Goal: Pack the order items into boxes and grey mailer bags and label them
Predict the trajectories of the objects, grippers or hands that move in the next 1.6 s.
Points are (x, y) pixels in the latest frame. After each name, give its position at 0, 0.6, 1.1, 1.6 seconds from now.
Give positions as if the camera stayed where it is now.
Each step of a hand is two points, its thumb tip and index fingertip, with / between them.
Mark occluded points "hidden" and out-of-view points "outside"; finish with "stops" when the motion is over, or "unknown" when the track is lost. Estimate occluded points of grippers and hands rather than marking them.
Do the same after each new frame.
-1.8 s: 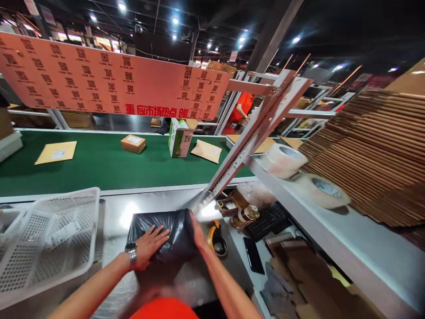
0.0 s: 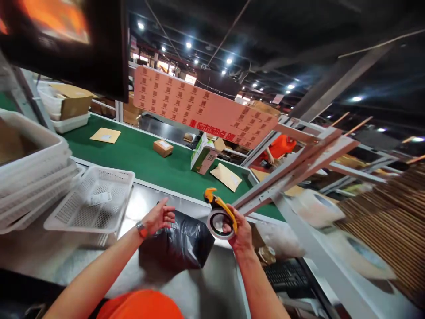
dark grey mailer bag parcel: (179, 239) (179, 239) (179, 239) (169, 238)
yellow tape dispenser with tape roll: (220, 218) (152, 211) (167, 217) (172, 218)
right hand: (232, 211)/(224, 208) (159, 217)/(157, 205) (177, 222)/(172, 212) (176, 221)/(176, 206)

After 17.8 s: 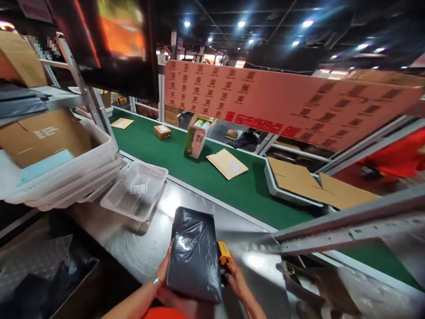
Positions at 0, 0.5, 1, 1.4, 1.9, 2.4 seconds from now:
dark grey mailer bag parcel: (194, 253) (191, 246) (197, 239) (204, 229) (210, 222) (209, 226)
yellow tape dispenser with tape roll: (224, 261) (231, 270) (231, 299) outside outside (190, 298)
right hand: (226, 273)/(222, 256) (236, 265)/(232, 261) unknown

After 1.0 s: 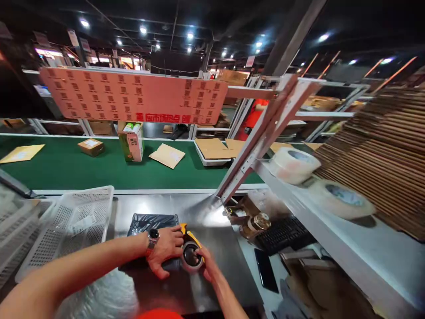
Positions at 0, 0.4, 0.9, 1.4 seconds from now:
dark grey mailer bag parcel: (153, 236) (161, 223) (164, 214) (165, 217)
yellow tape dispenser with tape roll: (198, 263) (204, 282) (201, 280) (169, 290)
left hand: (173, 287)/(185, 269) (178, 200)/(171, 188) (190, 214)/(184, 205) (193, 211)/(186, 203)

